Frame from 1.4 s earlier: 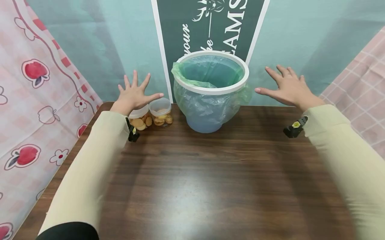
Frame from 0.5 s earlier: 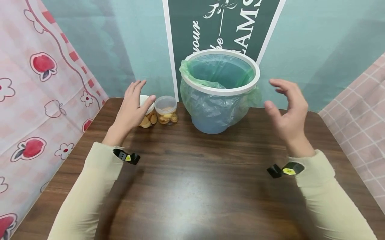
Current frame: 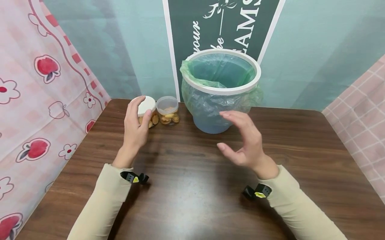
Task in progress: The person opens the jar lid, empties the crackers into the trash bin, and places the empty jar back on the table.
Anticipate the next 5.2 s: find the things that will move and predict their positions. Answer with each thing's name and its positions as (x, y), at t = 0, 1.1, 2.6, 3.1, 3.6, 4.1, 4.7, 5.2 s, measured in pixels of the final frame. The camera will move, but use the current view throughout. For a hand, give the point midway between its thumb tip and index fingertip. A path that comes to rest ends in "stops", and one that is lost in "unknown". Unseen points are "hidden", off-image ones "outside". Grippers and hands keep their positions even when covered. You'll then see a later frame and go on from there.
left hand: (150, 102) (159, 124) (165, 114) stops
right hand: (226, 129) (182, 138) (180, 109) (178, 113) (179, 119) stops

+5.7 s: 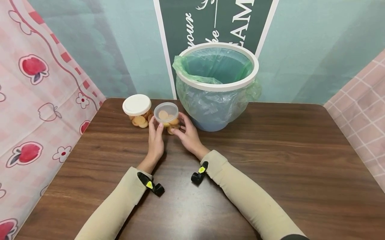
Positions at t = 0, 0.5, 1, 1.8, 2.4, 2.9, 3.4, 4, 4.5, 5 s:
clear-lidded plastic jar of crackers: (167, 118) (169, 121) (172, 123) (180, 127) (186, 129) (190, 130) (198, 132) (206, 133) (211, 135) (210, 133)
left hand: (161, 119) (162, 119) (166, 121) (174, 125) (180, 127) (185, 128) (192, 129) (201, 130) (203, 130) (209, 127)
right hand: (178, 120) (180, 125) (185, 121) (190, 122) (196, 125) (201, 127) (208, 129) (217, 131) (221, 134) (214, 137)

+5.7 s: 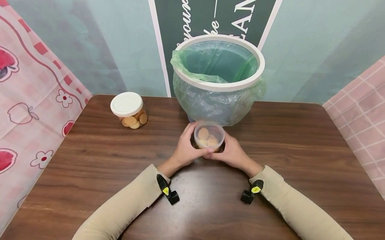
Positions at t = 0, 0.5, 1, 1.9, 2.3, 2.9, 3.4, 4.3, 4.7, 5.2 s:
left hand: (213, 136) (207, 131) (203, 129) stops

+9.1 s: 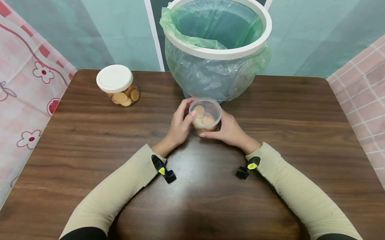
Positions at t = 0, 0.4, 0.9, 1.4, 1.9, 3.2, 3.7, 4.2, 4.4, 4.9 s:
left hand: (200, 105) (200, 105) (200, 105) (205, 110) (209, 113) stops

